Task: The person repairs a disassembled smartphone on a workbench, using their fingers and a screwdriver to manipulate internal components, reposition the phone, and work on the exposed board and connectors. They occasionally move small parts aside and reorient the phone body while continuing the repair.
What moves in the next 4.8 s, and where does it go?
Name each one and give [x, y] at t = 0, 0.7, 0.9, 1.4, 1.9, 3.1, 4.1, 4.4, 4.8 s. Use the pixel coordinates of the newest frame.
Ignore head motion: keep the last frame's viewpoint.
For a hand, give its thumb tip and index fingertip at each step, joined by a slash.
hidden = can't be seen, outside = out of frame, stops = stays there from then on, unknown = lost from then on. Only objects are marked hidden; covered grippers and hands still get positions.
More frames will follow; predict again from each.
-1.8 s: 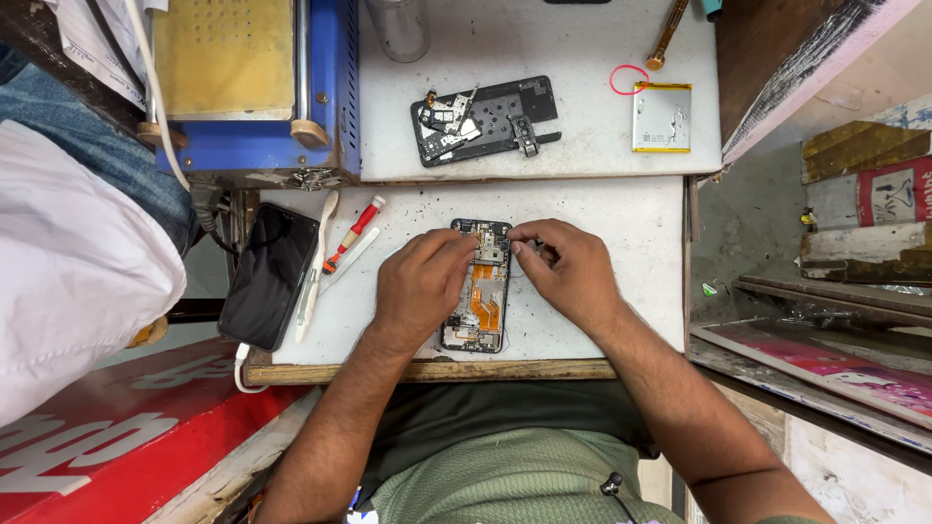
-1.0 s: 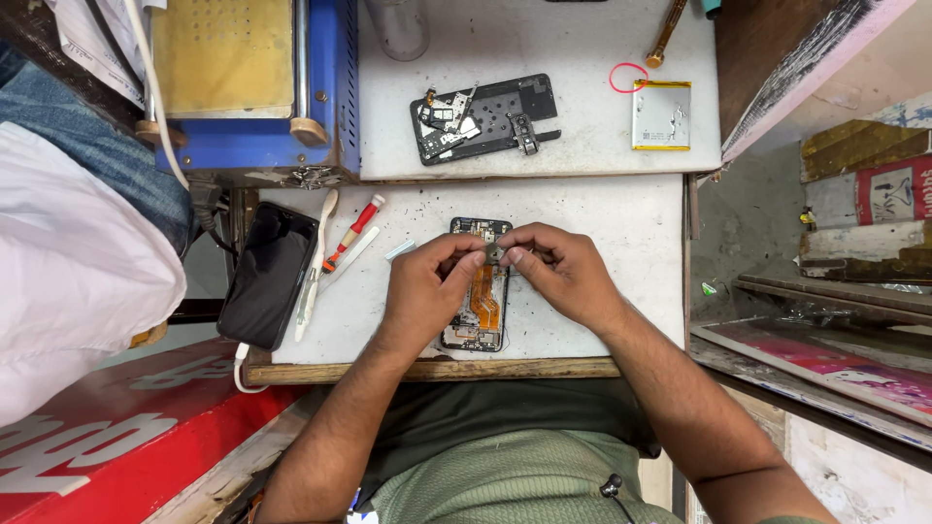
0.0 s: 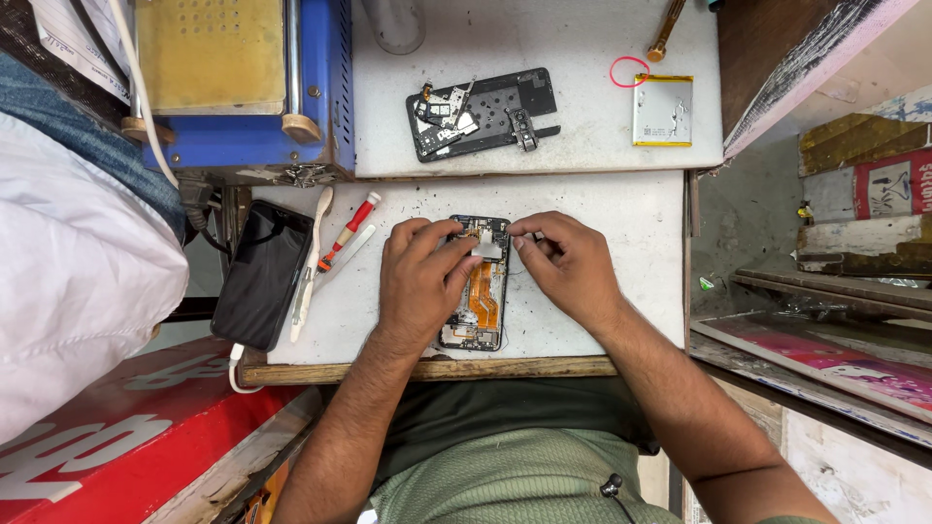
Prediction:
left hand: [478, 262]/[470, 241] [472, 259]/[471, 241] [467, 261]/[472, 243] [456, 277]/[473, 251] [451, 280]/[468, 249] [458, 278]/[475, 248] [457, 280]/[474, 251] [453, 288]/[471, 252] [471, 281]/[480, 251]
right hand: [519, 244]/[514, 230] [504, 260]/[504, 248] [505, 260]/[505, 248] [502, 260]/[498, 242] [500, 260]/[491, 240] [503, 258]/[500, 234] [500, 259]/[497, 235] [500, 256]/[498, 228] [501, 257]/[497, 222]

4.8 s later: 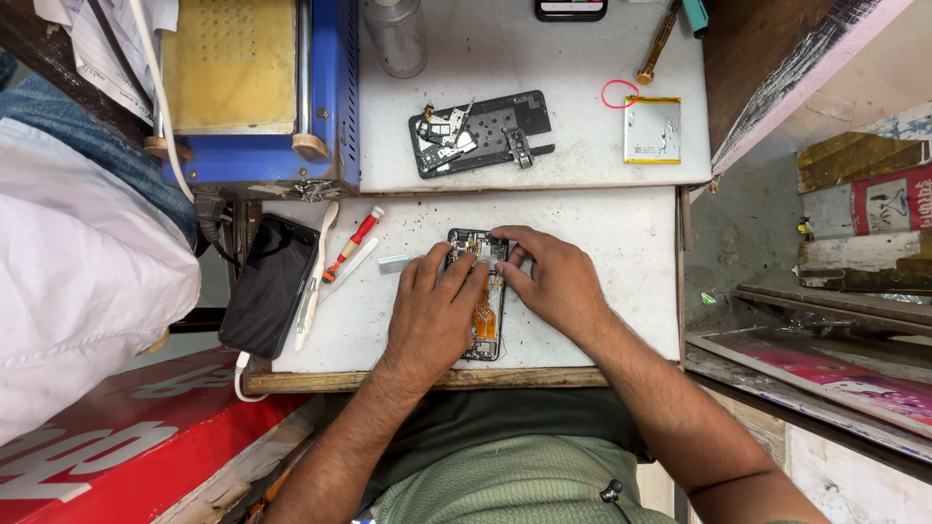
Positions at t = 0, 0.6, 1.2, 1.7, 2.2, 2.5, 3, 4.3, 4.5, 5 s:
left hand: [472, 294]/[481, 264] [480, 301]/[492, 267] [505, 322]/[491, 281] [489, 314]/[484, 295] [490, 306]/[485, 296] [501, 309]/[492, 299] [487, 314]/[479, 310] [490, 319]/[476, 305] stops
right hand: [502, 270]/[498, 236] [526, 246]/[521, 220] [519, 267]/[500, 223] [521, 285]/[492, 241] [516, 269]/[501, 233] [517, 283]/[491, 243] [515, 280]/[495, 246] [526, 282]/[504, 248] [527, 279]/[507, 251] [535, 277]/[517, 256]

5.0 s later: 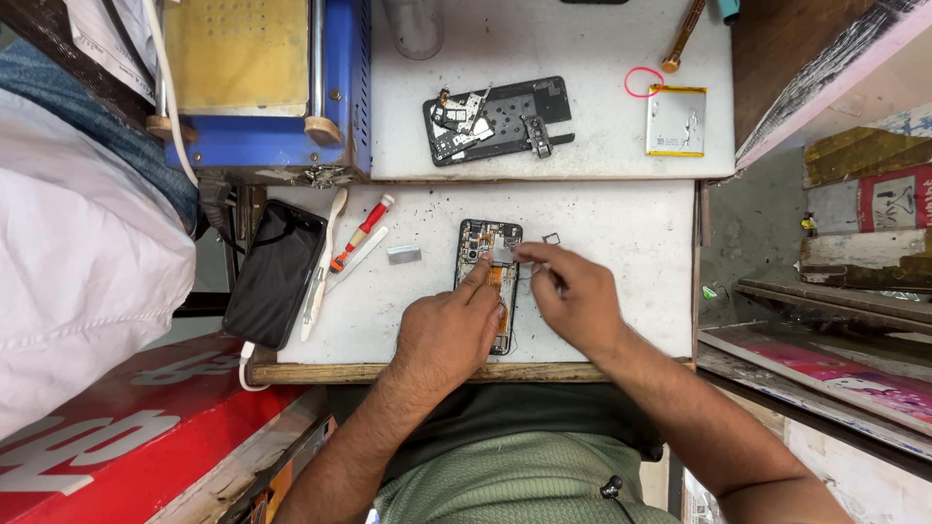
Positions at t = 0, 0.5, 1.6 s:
left hand: [498, 313]/[483, 300] [510, 359]/[496, 312] [483, 354]/[480, 339]
right hand: [541, 269]/[523, 248] [609, 233]/[607, 216] [514, 317]/[518, 293]

